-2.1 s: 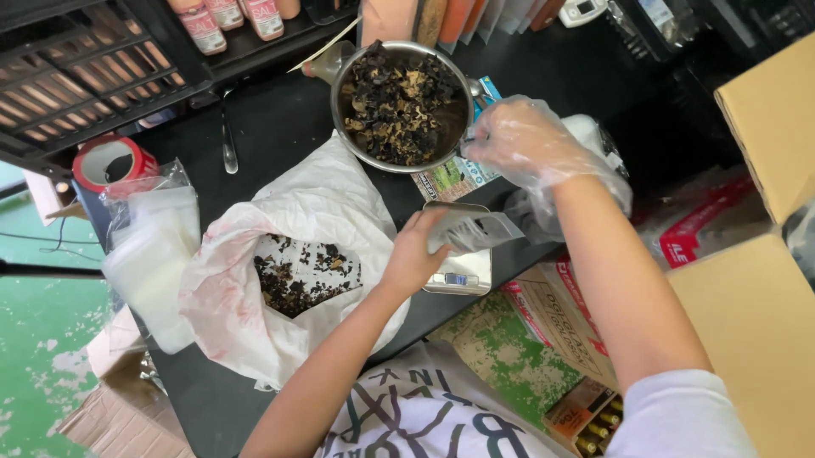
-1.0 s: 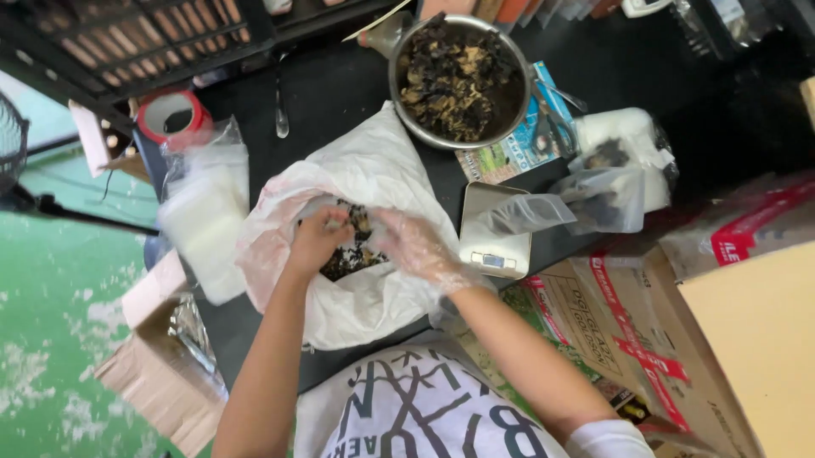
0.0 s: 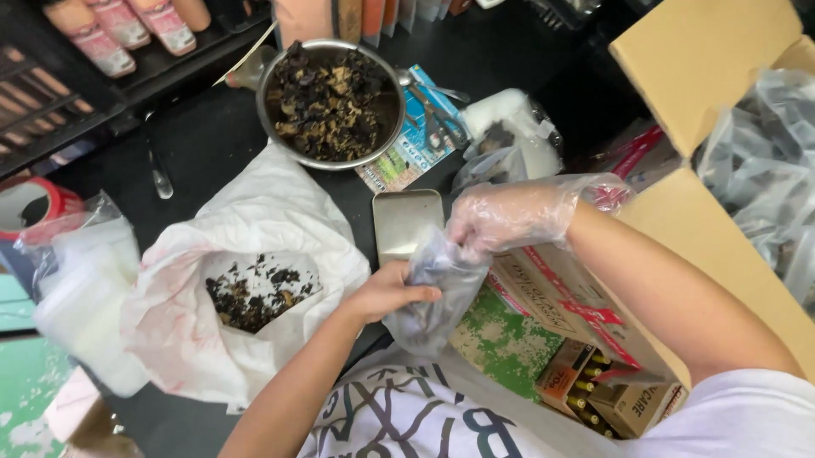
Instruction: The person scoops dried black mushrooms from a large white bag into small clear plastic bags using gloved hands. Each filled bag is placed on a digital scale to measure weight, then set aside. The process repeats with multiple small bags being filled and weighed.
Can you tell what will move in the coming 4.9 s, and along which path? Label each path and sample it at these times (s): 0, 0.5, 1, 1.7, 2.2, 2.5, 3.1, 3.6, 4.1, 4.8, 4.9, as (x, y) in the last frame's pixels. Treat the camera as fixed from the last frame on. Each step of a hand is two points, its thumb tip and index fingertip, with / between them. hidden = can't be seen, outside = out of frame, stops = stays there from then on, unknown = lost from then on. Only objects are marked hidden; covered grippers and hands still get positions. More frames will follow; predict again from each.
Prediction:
small clear plastic pouch: (433, 293) (395, 336) (381, 346) (403, 340) (414, 222) (414, 215) (412, 217) (411, 232) (331, 334) (288, 375) (285, 381)
left hand: (437, 296)/(440, 286) (405, 355)/(414, 320) (374, 310)/(363, 258) (389, 390)/(411, 345) (401, 247)/(381, 204) (395, 245)/(371, 200) (398, 240)/(370, 193) (421, 260)/(399, 204) (338, 356)/(333, 318) (306, 392)/(300, 336) (303, 391)/(300, 330)
right hand: (478, 255)/(461, 254) (412, 325)/(404, 319) (379, 307)/(388, 315) (414, 318)/(425, 317) (446, 230)/(428, 220) (448, 210)/(452, 213) (441, 206)/(443, 211) (429, 231)/(434, 229) (359, 284)/(346, 283) (291, 365)/(294, 357) (282, 381)/(283, 369)

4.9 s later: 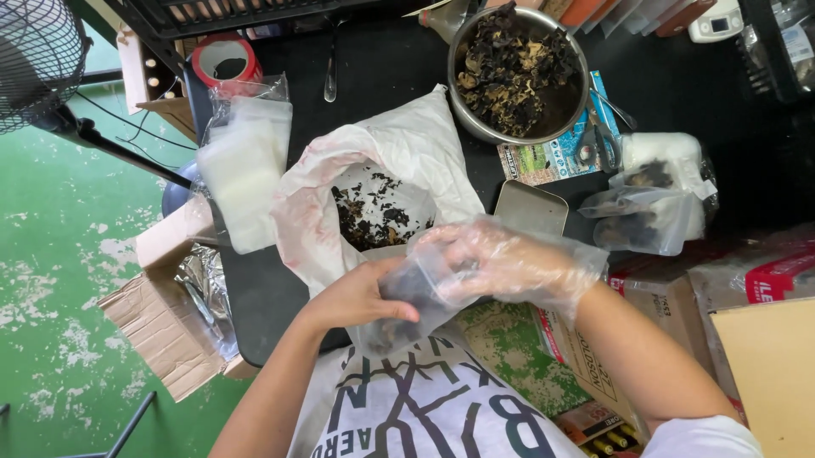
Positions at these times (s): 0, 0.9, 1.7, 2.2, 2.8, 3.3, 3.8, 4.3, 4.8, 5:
small clear plastic pouch: (407, 302) (336, 278) (312, 257) (335, 266) (367, 285) (386, 292) (324, 257) (398, 297) (418, 325) (427, 323)
left hand: (428, 318)/(427, 265) (350, 260)/(342, 258) (301, 226)/(307, 229) (341, 249)/(336, 245) (377, 288)/(365, 274) (407, 294)/(389, 289) (353, 282)/(323, 242) (420, 304)/(406, 280) (442, 330)/(436, 298) (451, 334)/(447, 301)
right hand: (434, 298)/(424, 290) (440, 206)/(415, 197) (384, 252)/(373, 220) (393, 212)/(388, 180) (386, 205)/(385, 187) (410, 246)/(405, 243) (402, 242)/(407, 244) (395, 250)/(393, 231) (466, 284)/(458, 284) (465, 310)/(469, 307)

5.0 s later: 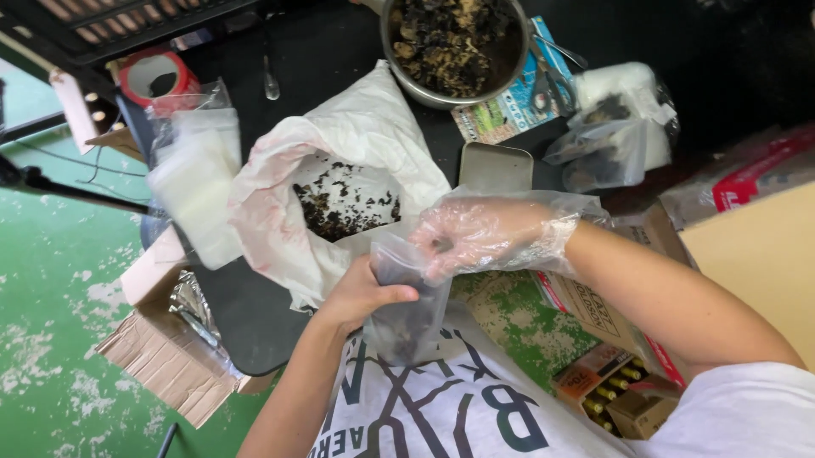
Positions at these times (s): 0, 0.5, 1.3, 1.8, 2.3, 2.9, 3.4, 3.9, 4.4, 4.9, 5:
small clear plastic pouch: (407, 299) (499, 174) (519, 170) stops
left hand: (425, 302)/(418, 272) (472, 211)/(466, 175) (452, 212)/(450, 196) (355, 243)/(345, 221) (333, 244)/(333, 227) (329, 221)/(331, 197) (344, 206)/(352, 197) (336, 201)/(343, 201) (365, 225)/(353, 198) (350, 234)/(354, 224) (346, 232)/(349, 217)
right hand: (426, 275)/(432, 272) (526, 190)/(521, 186) (581, 177)/(571, 168) (393, 206)/(378, 209) (386, 243)/(377, 228) (358, 239)/(346, 223) (365, 218)/(360, 207) (444, 191)/(442, 173) (529, 164)/(542, 146) (357, 228)/(363, 229) (361, 232)/(362, 228)

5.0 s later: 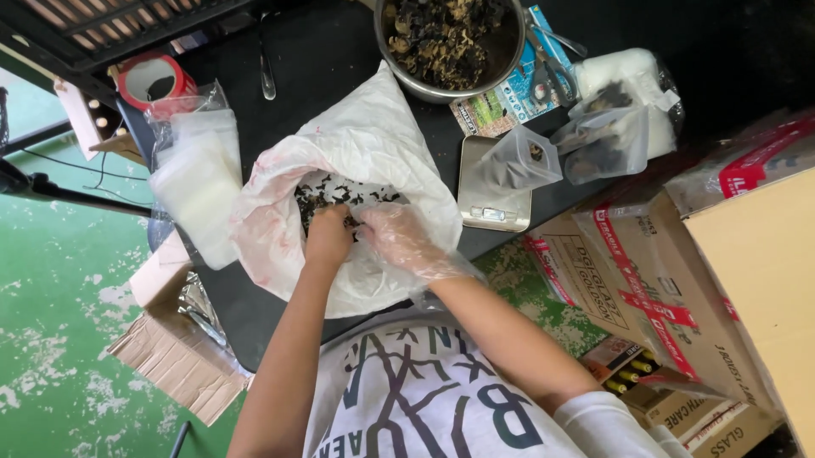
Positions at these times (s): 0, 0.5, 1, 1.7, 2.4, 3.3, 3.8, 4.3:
small clear plastic pouch: (517, 162) (512, 162) (526, 263) (483, 308) (484, 306) (480, 300) (483, 295) (488, 285)
left hand: (344, 228)/(346, 214) (360, 214)/(361, 209) (521, 276)/(530, 226) (491, 296)/(487, 289) (501, 282)/(504, 287) (500, 288)/(477, 298) (492, 257)/(472, 286) (499, 239)/(480, 267)
right hand: (357, 228)/(358, 224) (519, 168)/(530, 170) (534, 212)/(543, 212) (504, 269)/(508, 281) (478, 255)/(480, 232) (479, 262)/(508, 270) (496, 254)/(513, 261) (533, 258)/(558, 263)

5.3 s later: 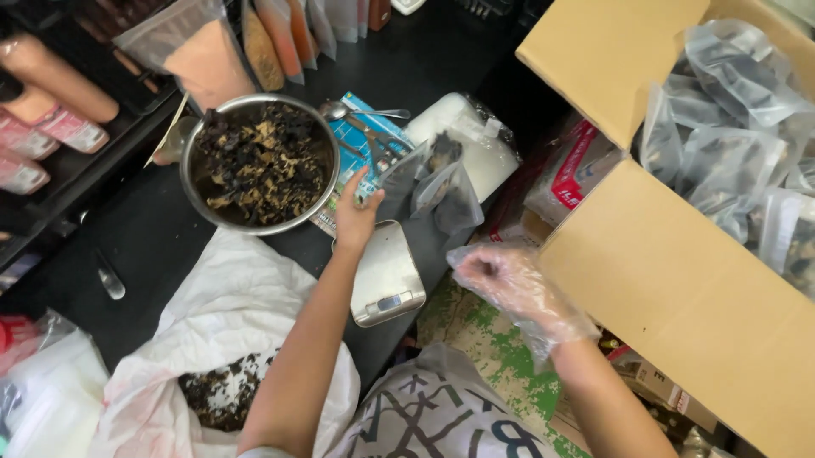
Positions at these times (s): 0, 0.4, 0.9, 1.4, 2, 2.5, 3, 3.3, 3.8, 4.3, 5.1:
small clear plastic pouch: (401, 184) (431, 159) stops
small clear plastic pouch: hidden hidden (104, 434) (154, 361) (153, 330) (165, 317) (214, 305) (209, 304) (225, 301) (238, 312) (267, 287)
left hand: (383, 191)/(367, 166) (103, 332)/(100, 328) (142, 441)/(128, 430) (168, 435)/(160, 429) (176, 405)/(181, 409) (199, 352)/(192, 355) (142, 370)/(124, 371) (131, 369)/(108, 367) (140, 371)/(148, 362) (164, 378)/(140, 377) (179, 337)/(191, 336)
right hand: (450, 272)/(454, 273) (343, 340)/(338, 333) outside outside (193, 393)/(204, 387) (197, 377)/(202, 360) (198, 387)/(205, 356) (202, 385)/(199, 352) (208, 370)/(200, 341) (230, 361)/(230, 333) (280, 300)/(273, 283)

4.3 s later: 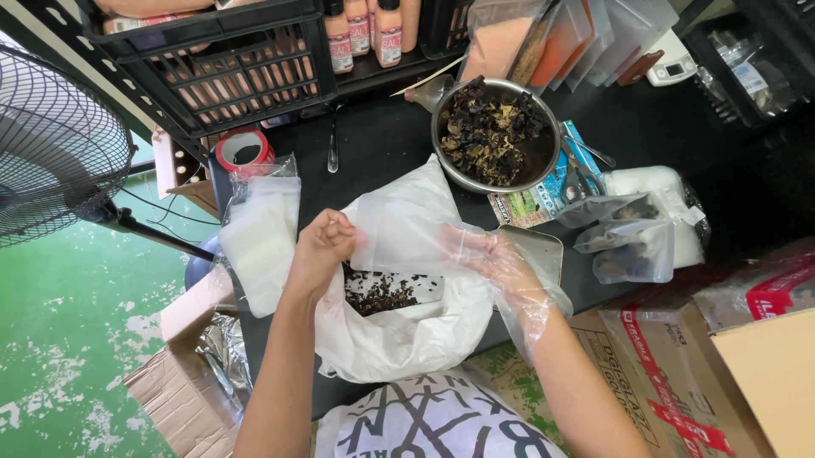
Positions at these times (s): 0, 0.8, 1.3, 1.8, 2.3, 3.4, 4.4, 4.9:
small clear plastic pouch: (405, 234) (441, 228) (453, 206) (424, 192) (502, 237) (445, 230) (531, 293) (539, 313)
left hand: (358, 241)/(349, 229) (405, 215)/(406, 221) (479, 206)/(475, 166) (485, 175)/(442, 130) (540, 201)/(534, 166) (484, 195)/(479, 134) (525, 232)/(581, 215) (531, 255)/(584, 236)
right hand: (442, 250)/(440, 234) (507, 228)/(491, 217) (526, 148)/(518, 148) (514, 148)/(511, 118) (560, 166)/(539, 138) (515, 166)/(519, 165) (580, 211)/(549, 212) (566, 263)/(566, 266)

